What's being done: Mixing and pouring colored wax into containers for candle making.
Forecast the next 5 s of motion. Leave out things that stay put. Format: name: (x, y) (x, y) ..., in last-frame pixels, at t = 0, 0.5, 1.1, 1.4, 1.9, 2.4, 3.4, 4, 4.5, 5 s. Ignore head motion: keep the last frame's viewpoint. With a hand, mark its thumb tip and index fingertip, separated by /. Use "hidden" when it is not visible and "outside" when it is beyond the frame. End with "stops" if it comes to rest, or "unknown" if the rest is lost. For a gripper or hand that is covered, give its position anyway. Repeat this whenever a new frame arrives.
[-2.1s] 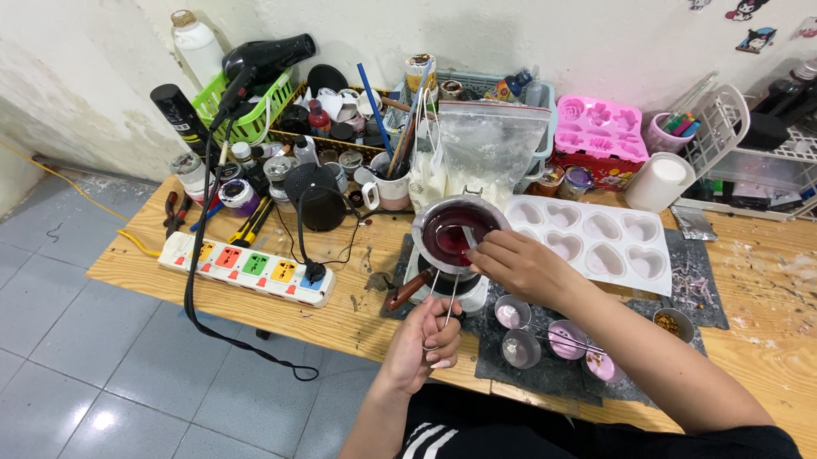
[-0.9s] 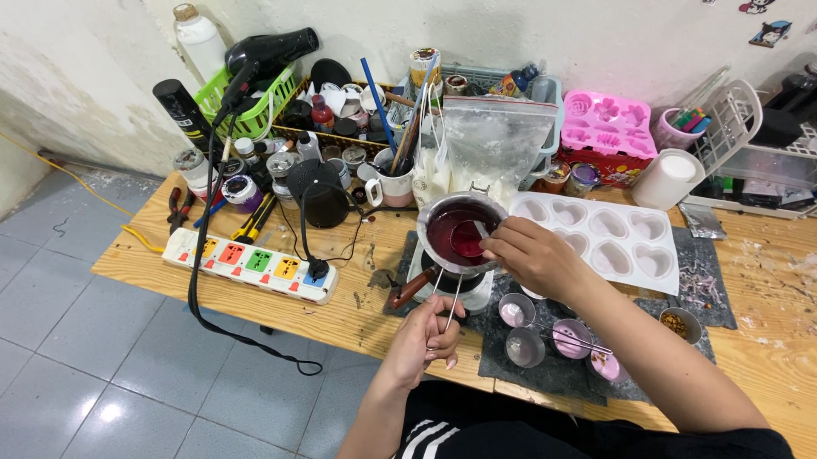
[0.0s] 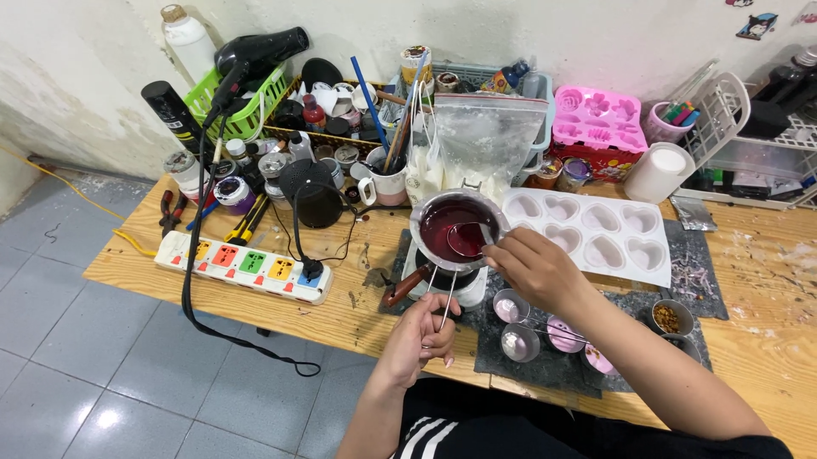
right hand: (489, 259)/(489, 248) (483, 237)/(485, 232) (499, 269)/(493, 257) (500, 266)/(495, 255) (481, 253)/(483, 245) (517, 217)/(508, 221) (526, 207)/(514, 215) (483, 263)/(481, 247) (490, 237)/(489, 235) (485, 248)/(484, 244)

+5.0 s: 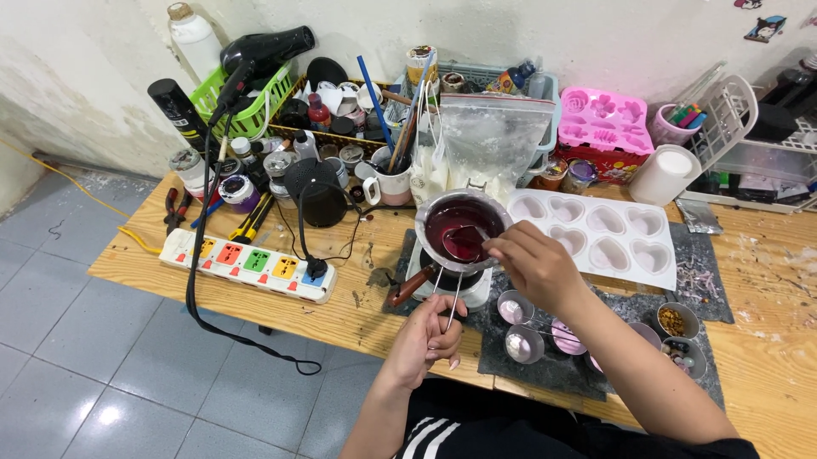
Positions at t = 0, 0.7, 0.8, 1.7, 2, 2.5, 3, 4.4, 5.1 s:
metal spoon: (483, 235) (472, 239) (478, 244) (483, 239) (483, 238) (482, 237) (486, 240) (492, 215) (486, 239)
right hand: (490, 249)/(490, 245) (479, 270)/(477, 257) (485, 281)/(482, 263) (495, 246)/(493, 240) (497, 242)/(496, 238) (494, 236)/(492, 234) (522, 229)/(514, 232) (518, 216)/(512, 211) (501, 230)/(494, 234)

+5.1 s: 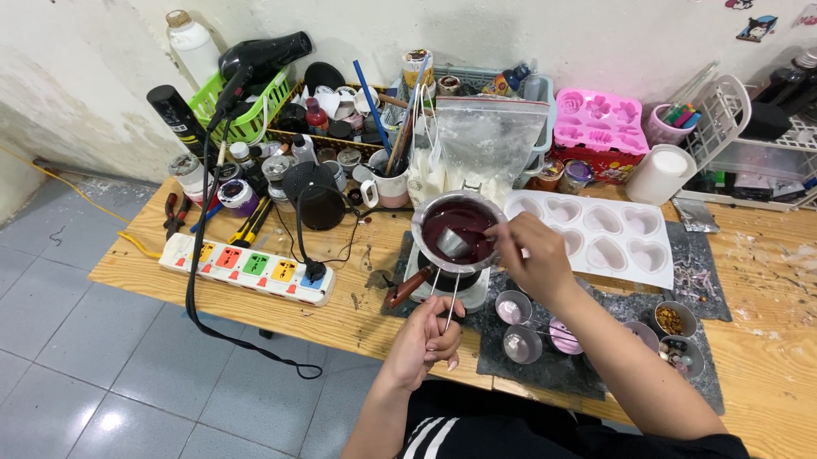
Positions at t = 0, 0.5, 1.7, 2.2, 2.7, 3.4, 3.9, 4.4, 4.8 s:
metal spoon: (484, 237) (505, 218) (512, 224) stops
small metal cup: (453, 244) (452, 248) (452, 248) (452, 248) (452, 248) (455, 244) (449, 247) (467, 244) (474, 245)
metal tweezers: (564, 335) (564, 335) (550, 323) (566, 275) (497, 243) (470, 239) (467, 229) (495, 238) (510, 250)
right hand: (498, 228)/(491, 232) (549, 196)/(528, 206) (553, 335)/(553, 317) (576, 287)/(563, 270) (520, 261)/(506, 237) (480, 238)/(491, 218) (475, 231)/(487, 222) (505, 255)/(520, 251) (521, 261)/(528, 257)

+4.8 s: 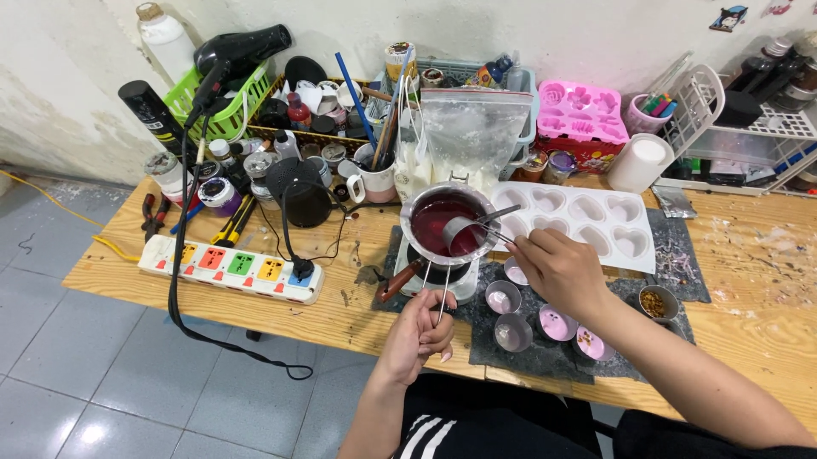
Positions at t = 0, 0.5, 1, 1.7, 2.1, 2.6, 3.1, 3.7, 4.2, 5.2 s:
small metal cup: (465, 235) (477, 232) (481, 233) (484, 234) (483, 233) (483, 234) (483, 234) (482, 234) (481, 233) (476, 188)
metal tweezers: (500, 237) (512, 240) (514, 249) (514, 259) (515, 258) (514, 259) (516, 259) (514, 258) (514, 257) (506, 180)
right hand: (511, 248)/(518, 245) (521, 252)/(524, 251) (518, 259)/(519, 253) (513, 261)/(515, 257) (512, 261)/(515, 257) (513, 261)/(514, 257) (513, 261)/(514, 256) (512, 261)/(514, 257) (512, 261)/(513, 258) (528, 189)/(534, 193)

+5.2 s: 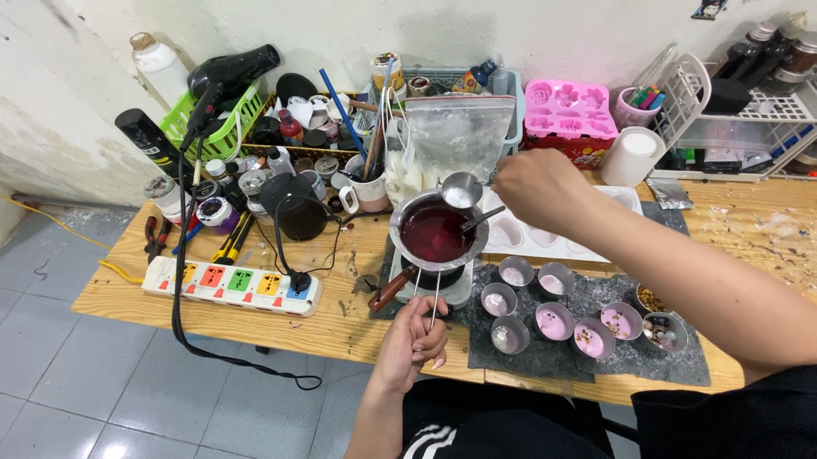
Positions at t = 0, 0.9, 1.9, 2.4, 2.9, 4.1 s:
metal spoon: (481, 218) (481, 218) (481, 218) (458, 203) (461, 213) (446, 220)
small metal cup: (461, 191) (600, 278) (590, 273) stops
metal tweezers: (489, 182) (623, 267) (545, 309) stops
right hand: (514, 190)/(520, 194) (630, 268)/(647, 271) (547, 263)/(549, 240) (479, 205)/(474, 197) (479, 230)/(479, 221) (465, 246)/(454, 233)

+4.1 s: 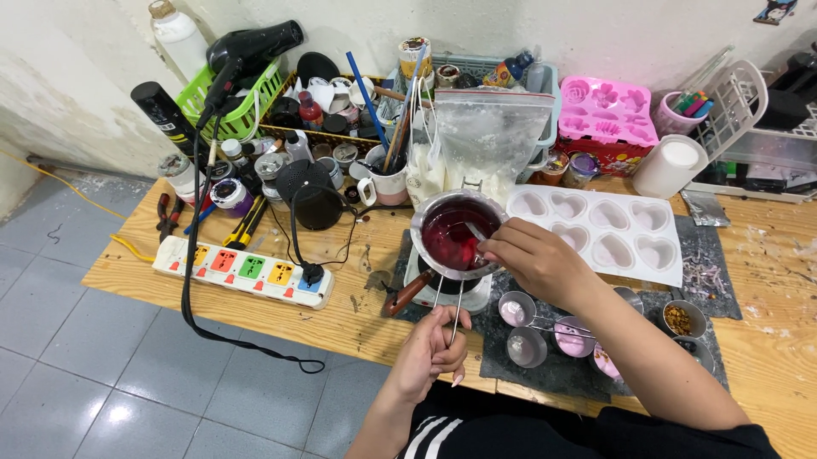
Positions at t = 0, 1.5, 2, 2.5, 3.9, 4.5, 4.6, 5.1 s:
metal spoon: (475, 232) (467, 223) (491, 211) (485, 228) (468, 228) (487, 230) (489, 234) (485, 227)
right hand: (493, 260)/(482, 246) (477, 249)/(475, 237) (522, 199)/(515, 202) (491, 244)/(494, 237) (486, 244)/(484, 238) (515, 230)/(513, 231) (509, 232)/(506, 232) (513, 224)/(506, 229)

